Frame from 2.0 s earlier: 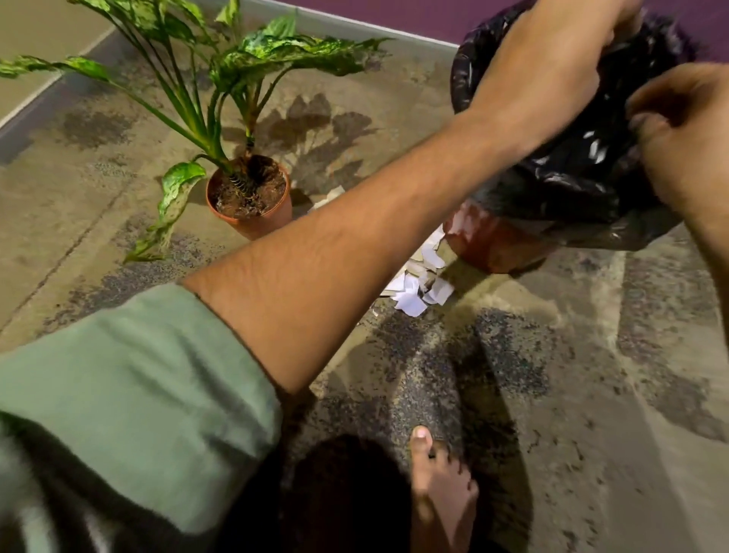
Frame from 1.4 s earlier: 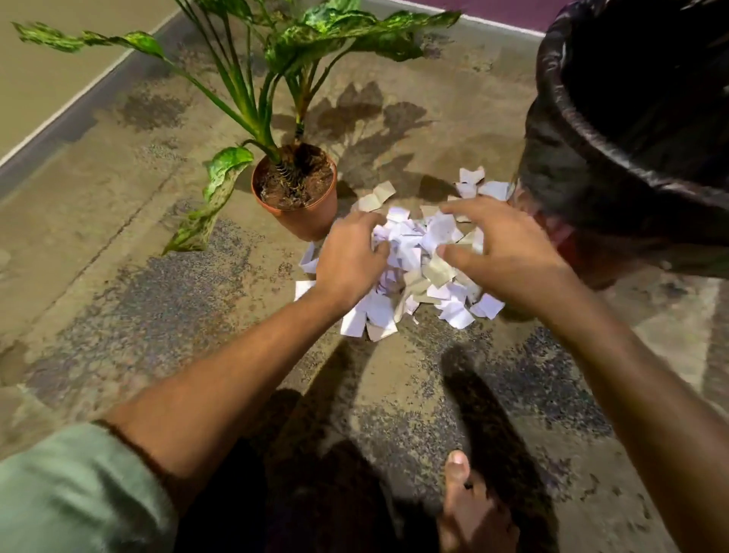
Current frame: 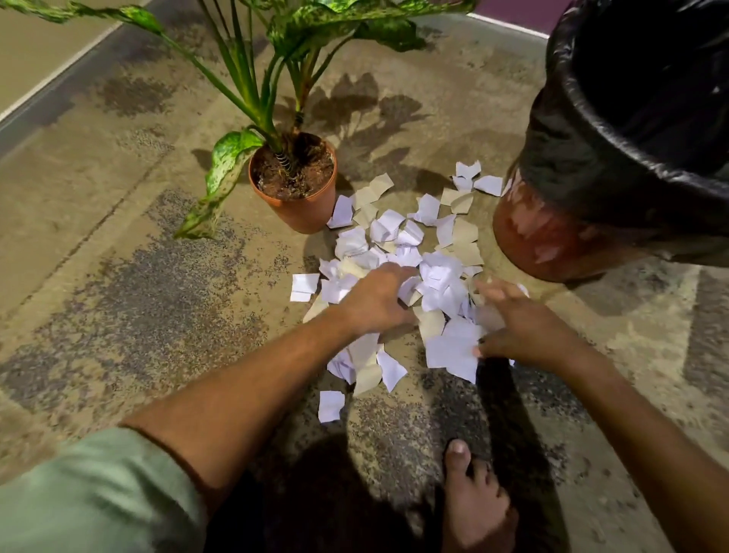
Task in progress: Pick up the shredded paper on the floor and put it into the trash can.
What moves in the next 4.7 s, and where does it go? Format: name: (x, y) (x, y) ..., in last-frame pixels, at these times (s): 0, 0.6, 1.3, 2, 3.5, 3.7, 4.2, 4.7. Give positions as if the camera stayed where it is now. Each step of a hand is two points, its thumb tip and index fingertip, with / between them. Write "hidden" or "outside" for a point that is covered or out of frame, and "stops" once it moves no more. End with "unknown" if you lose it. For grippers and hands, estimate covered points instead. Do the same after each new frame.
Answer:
pile of torn paper scraps: (410, 279) (407, 277) (523, 284) stops
handful of paper scraps: hidden (481, 324) outside hidden hidden hidden hidden hidden
handful of paper scraps: hidden hidden hidden hidden (484, 265) (643, 127) (701, 157) hidden
handful of paper scraps: hidden hidden hidden hidden (396, 287) (435, 236) outside hidden
left hand: (416, 324)/(416, 273) (418, 321)/(428, 322) (617, 32)/(649, 13) (448, 192)/(454, 161) (365, 298)/(382, 291) (392, 253)/(426, 240) (664, 66)/(708, 13) (423, 303)/(413, 267)
right hand: (476, 353)/(474, 282) (498, 327)/(489, 317) outside outside (503, 261)/(477, 235) (645, 127)/(654, 84) (691, 107)/outside (492, 299)/(502, 250)

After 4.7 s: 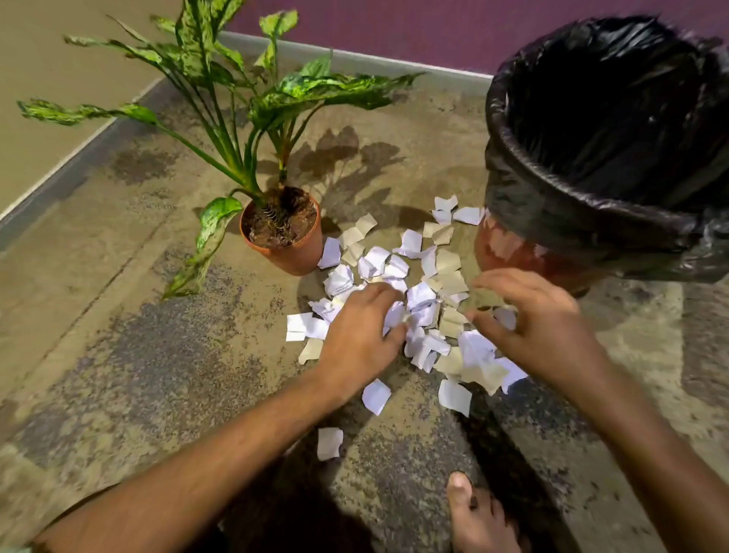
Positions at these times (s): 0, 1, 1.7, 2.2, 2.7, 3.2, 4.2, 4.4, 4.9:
pile of torn paper scraps: (410, 302) (389, 303) (435, 297) (435, 297) (435, 297) (393, 297) (428, 299) stops
handful of paper scraps: hidden (415, 340) (537, 216) (673, 122) hidden hidden hidden hidden hidden
handful of paper scraps: hidden (382, 384) (417, 270) (615, 103) hidden hidden hidden hidden hidden
handful of paper scraps: hidden hidden hidden hidden hidden hidden (559, 180) (653, 109) hidden
handful of paper scraps: hidden hidden hidden hidden hidden hidden (386, 260) (421, 197) (607, 92)
left hand: (403, 335)/(392, 301) (366, 392)/(381, 366) (397, 275)/(405, 275) (596, 79)/(613, 82) (415, 208)/(421, 199) (361, 352)/(319, 299) (383, 265)/(381, 256) (426, 206)/(421, 195) (573, 112)/(618, 63)
right hand: (465, 326)/(470, 279) (454, 388)/(431, 364) (532, 222)/(527, 198) (652, 129)/(687, 67) (524, 308)/(519, 280) (422, 370)/(443, 293) (581, 168)/(557, 141) (655, 94)/(639, 76) (709, 126)/(686, 48)

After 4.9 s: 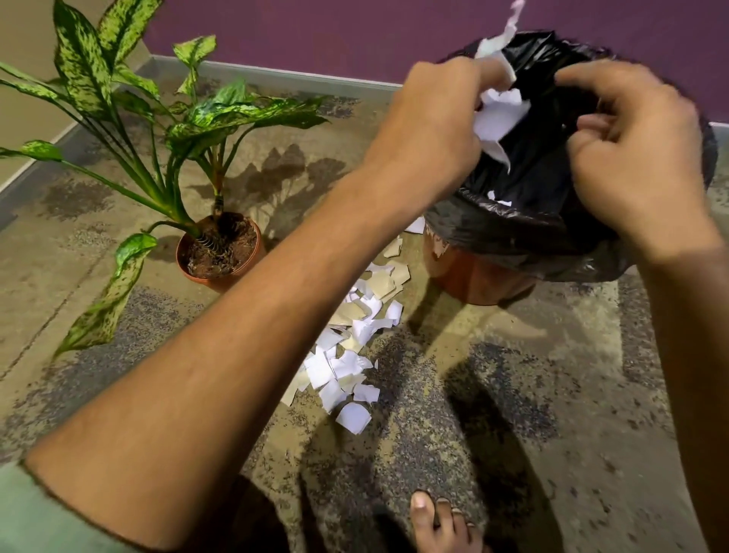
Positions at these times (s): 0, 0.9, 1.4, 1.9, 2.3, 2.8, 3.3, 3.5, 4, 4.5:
pile of torn paper scraps: (353, 333) (333, 318) (325, 311) (336, 307) (336, 307) (336, 307) (336, 307) (336, 307) (322, 297) (375, 289)
handful of paper scraps: hidden hidden (338, 346) (381, 276) (497, 133) hidden hidden hidden hidden hidden
handful of paper scraps: hidden hidden (323, 383) (315, 305) (397, 139) (500, 136) hidden hidden hidden hidden
left hand: (470, 128)/(504, 81) (356, 425)/(308, 351) (311, 396)/(323, 358) (316, 313)/(315, 284) (390, 155)/(402, 101) (511, 135)/(497, 33) (353, 346)/(318, 284) (334, 408)/(308, 325) (313, 396)/(321, 360) (293, 362)/(303, 351)
right hand: (592, 135)/(564, 64) (370, 395)/(362, 311) (355, 371)/(335, 359) (388, 260)/(376, 254) (514, 128)/(486, 103) (571, 117)/(584, 29) (381, 365)/(384, 289) (379, 387)/(376, 302) (348, 370)/(330, 355) (383, 326)/(381, 322)

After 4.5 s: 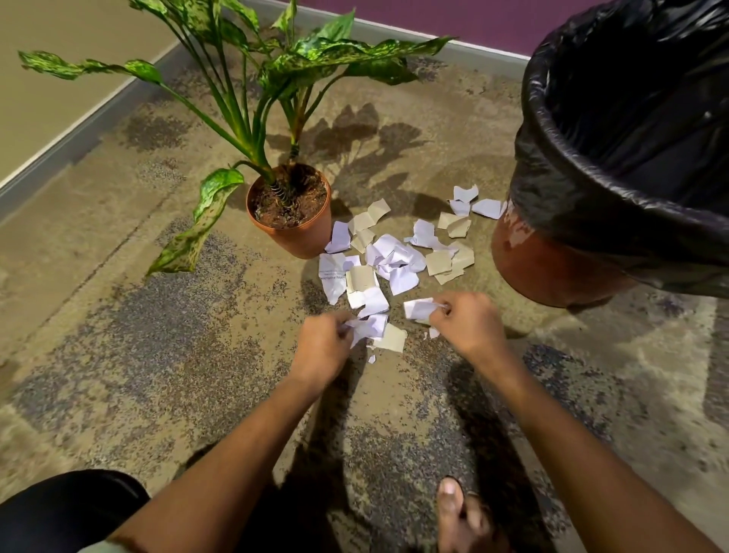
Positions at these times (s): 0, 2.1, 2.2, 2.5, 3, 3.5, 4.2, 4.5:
pile of torn paper scraps: (385, 268) (385, 268) (385, 268) (385, 268) (386, 257) (363, 265) (383, 309) (371, 313)

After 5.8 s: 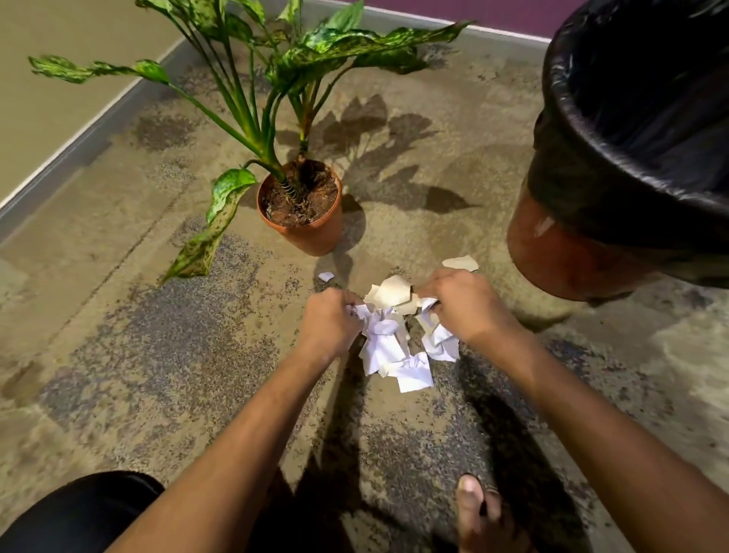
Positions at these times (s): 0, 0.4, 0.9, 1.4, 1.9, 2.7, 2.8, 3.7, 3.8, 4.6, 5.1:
pile of torn paper scraps: (396, 333) (413, 341) (413, 341) (413, 341) (398, 334) (402, 356) (403, 355) (415, 361) (415, 361) (415, 361) (395, 348)
handful of paper scraps: (431, 310) (562, 157) outside hidden hidden hidden hidden hidden hidden hidden hidden
handful of paper scraps: (360, 312) (443, 201) (691, 112) hidden hidden hidden hidden hidden hidden hidden hidden
handful of paper scraps: hidden hidden hidden hidden hidden (466, 344) (465, 348) outside outside hidden hidden
handful of paper scraps: hidden hidden hidden hidden hidden (376, 328) (377, 324) outside outside hidden hidden
left hand: (360, 317)/(364, 306) (452, 199)/(464, 184) (661, 73)/outside (427, 265)/(411, 236) (381, 290)/(349, 266) (367, 331)/(381, 332) (371, 322)/(383, 326) outside outside (412, 343)/(384, 285) (379, 362)/(380, 326)
right hand: (436, 302)/(419, 294) (611, 124)/(573, 102) outside (492, 298)/(486, 268) (403, 311)/(414, 259) (489, 327)/(472, 318) (474, 352)/(467, 322) unknown

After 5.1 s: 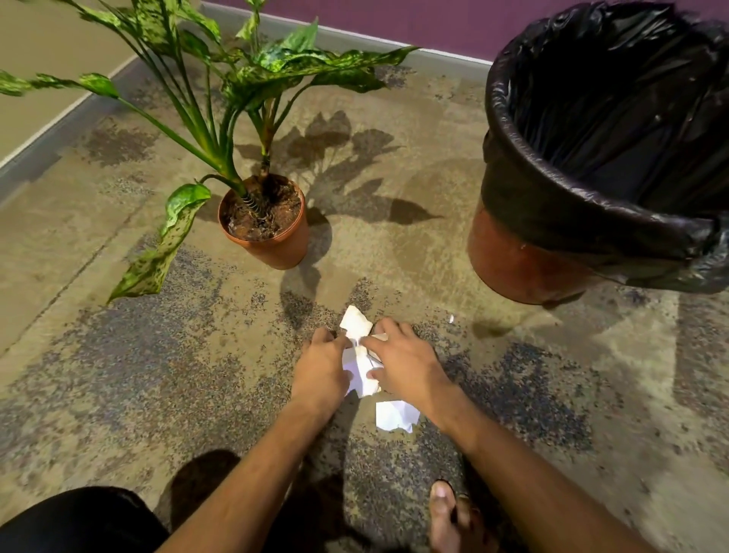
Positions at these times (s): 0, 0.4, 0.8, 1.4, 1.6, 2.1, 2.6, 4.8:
pile of torn paper scraps: (362, 359) (374, 373) stops
handful of paper scraps: (374, 348) (391, 356) (627, 108) hidden hidden hidden hidden hidden
handful of paper scraps: (351, 359) (347, 342) (430, 187) (639, 44) (675, 56) (701, 85) hidden hidden
left hand: (348, 374)/(349, 338) (334, 338)/(342, 321) (418, 183)/(414, 158) (612, 38)/(623, 22) (619, 63)/(631, 29) (611, 88)/(631, 43) (442, 201)/(451, 167) (485, 195)/(508, 153)
right hand: (369, 371)/(360, 334) (401, 348)/(380, 334) (673, 70)/(652, 58) (641, 111)/(646, 24) (644, 85)/(647, 49) outside (549, 285)/(528, 235) (465, 473)/(474, 485)

